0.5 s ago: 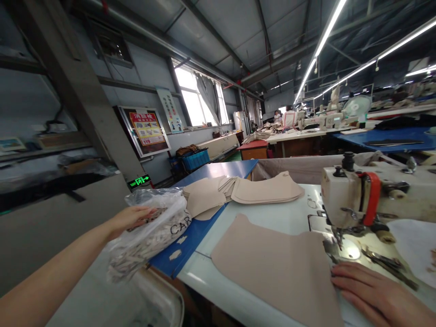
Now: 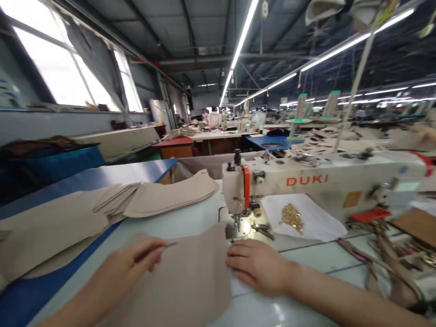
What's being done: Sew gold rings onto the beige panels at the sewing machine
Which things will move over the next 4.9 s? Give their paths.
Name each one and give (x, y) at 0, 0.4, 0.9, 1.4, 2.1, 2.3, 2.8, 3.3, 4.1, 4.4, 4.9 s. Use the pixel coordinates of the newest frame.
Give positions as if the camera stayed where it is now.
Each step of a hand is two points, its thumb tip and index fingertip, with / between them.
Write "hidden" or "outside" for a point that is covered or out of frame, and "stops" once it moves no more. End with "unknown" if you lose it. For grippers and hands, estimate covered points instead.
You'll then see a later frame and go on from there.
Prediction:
small beige fabric tab: (167, 244) (216, 222) (217, 225) (217, 225) (224, 237) (224, 243) (226, 238) (227, 240) (221, 240) (221, 242) (221, 250)
gold ring: hidden hidden hidden hidden (263, 223) (243, 233) (229, 238) (229, 240) (225, 239) (225, 239) (223, 247)
left hand: (160, 249)/(161, 251) (218, 227)/(217, 234) (215, 228)/(214, 235) (216, 227)/(215, 232) (221, 242)/(225, 244) (221, 245)/(226, 247) (220, 244)/(221, 251) (226, 249)/(225, 258) (221, 231)/(221, 238) (227, 239)/(225, 240) (221, 254)/(221, 249)
right hand: (233, 277)/(224, 268) (290, 217)/(283, 217) (286, 208)/(285, 212) (281, 210)/(281, 214) (265, 226)/(264, 223) (245, 237)/(246, 232) (232, 239)/(232, 239) (235, 243)/(227, 245) (223, 237)/(229, 238) (224, 238)/(229, 240) (221, 257)/(225, 248)

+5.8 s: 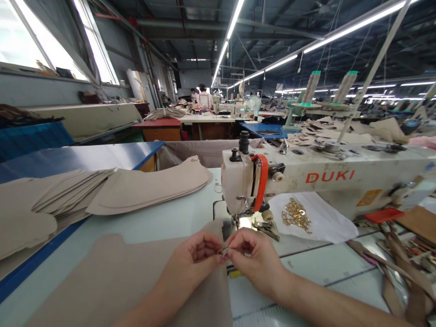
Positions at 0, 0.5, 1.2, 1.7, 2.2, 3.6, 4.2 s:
beige fabric panel: (142, 287) (142, 287) (142, 287) (142, 287) (142, 287) (161, 301) (162, 295)
small beige fabric tab: (223, 250) (222, 253) (225, 253) (230, 246) (232, 246) (237, 251) (238, 247)
left hand: (224, 259)/(220, 252) (217, 258)/(219, 260) (222, 257)/(227, 262) (211, 254)/(216, 243) (226, 252)/(230, 250) (235, 246)/(235, 254) (238, 245)/(239, 249)
right hand: (230, 255)/(231, 258) (225, 258)/(227, 252) (231, 258)/(230, 265) (237, 250)/(238, 252) (230, 248)/(238, 248) (241, 286)/(243, 278) (241, 283)/(245, 284)

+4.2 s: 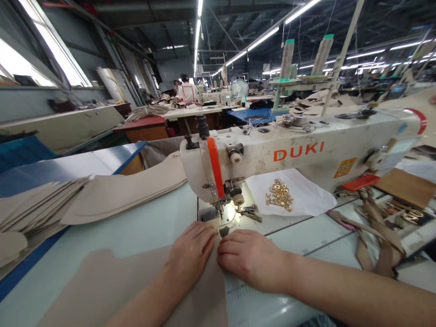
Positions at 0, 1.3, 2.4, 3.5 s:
beige fabric panel: (143, 292) (144, 295) (154, 269) (156, 272)
small beige fabric tab: (217, 236) (215, 232) (220, 213) (221, 216)
left hand: (215, 234)/(218, 238) (213, 235)/(219, 236) (218, 215)/(223, 217) (218, 220)/(223, 220)
right hand: (220, 269)/(226, 268) (220, 257)/(219, 251) (226, 232)/(225, 230) (225, 237)/(226, 236)

